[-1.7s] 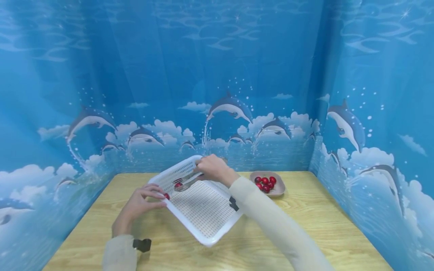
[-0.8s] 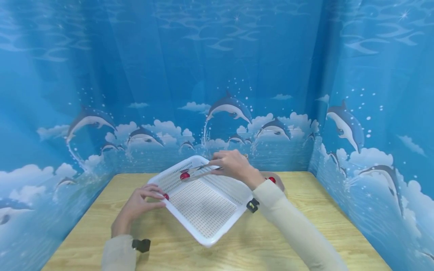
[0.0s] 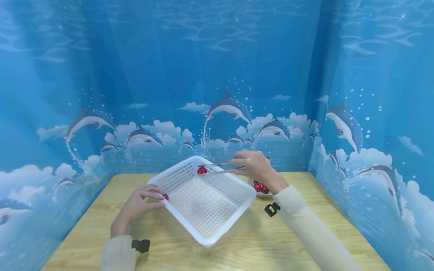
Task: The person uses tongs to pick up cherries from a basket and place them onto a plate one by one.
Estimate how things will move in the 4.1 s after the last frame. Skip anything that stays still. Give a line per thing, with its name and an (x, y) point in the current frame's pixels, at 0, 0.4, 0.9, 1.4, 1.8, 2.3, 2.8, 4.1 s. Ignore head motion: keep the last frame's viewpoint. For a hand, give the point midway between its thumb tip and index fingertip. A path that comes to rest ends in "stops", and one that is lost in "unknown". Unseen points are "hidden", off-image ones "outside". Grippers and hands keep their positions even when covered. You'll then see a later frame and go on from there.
metal tongs: (227, 167) (240, 166) (257, 165) (272, 166) (280, 168) (288, 174) (288, 178) (285, 180)
red cherry: (202, 171) (211, 168) (226, 167) (241, 166) (252, 167) (259, 174) (260, 178) (258, 180)
right hand: (227, 169) (238, 169) (251, 168) (269, 168) (278, 170) (282, 176) (283, 179) (283, 182)

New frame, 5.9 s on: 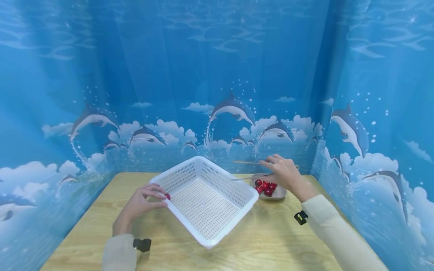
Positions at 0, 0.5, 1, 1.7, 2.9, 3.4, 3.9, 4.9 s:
metal tongs: (263, 169) (240, 170) (222, 172) (198, 175) (188, 186) (186, 187) (186, 187) (187, 176)
dark red cherry: (167, 196) (167, 196) (167, 196) (167, 196) (167, 196) (167, 196) (167, 196) (165, 186)
right hand: (258, 172) (235, 172) (220, 173) (198, 176) (187, 188) (186, 188) (186, 188) (189, 178)

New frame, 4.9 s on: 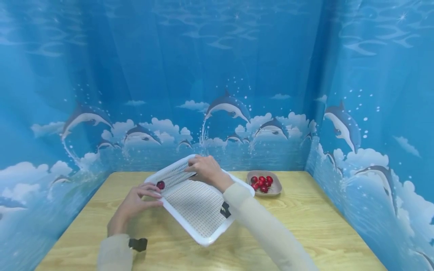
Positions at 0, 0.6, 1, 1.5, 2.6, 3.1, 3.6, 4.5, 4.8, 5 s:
metal tongs: (182, 175) (196, 169) (202, 168) (207, 169) (216, 172) (224, 171) (235, 170) (256, 169) (265, 167) (270, 168)
dark red cherry: (161, 185) (173, 177) (177, 175) (182, 176) (188, 177) (195, 176) (206, 174) (226, 170) (233, 167) (239, 167)
right hand: (185, 176) (199, 170) (205, 168) (209, 170) (217, 173) (224, 173) (234, 172) (254, 171) (263, 170) (268, 170)

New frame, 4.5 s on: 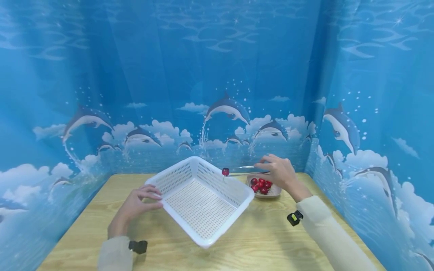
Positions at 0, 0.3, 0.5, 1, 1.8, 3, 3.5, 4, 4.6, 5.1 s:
metal tongs: (256, 170) (264, 168) (270, 169) (284, 172) (290, 181) (290, 178) (287, 183) (285, 194) (282, 203) (281, 210)
dark red cherry: (226, 172) (233, 168) (238, 169) (253, 171) (254, 181) stops
right hand: (253, 173) (262, 172) (268, 172) (282, 174) (296, 184) (288, 180) (286, 185) (284, 196) (283, 204) (283, 210)

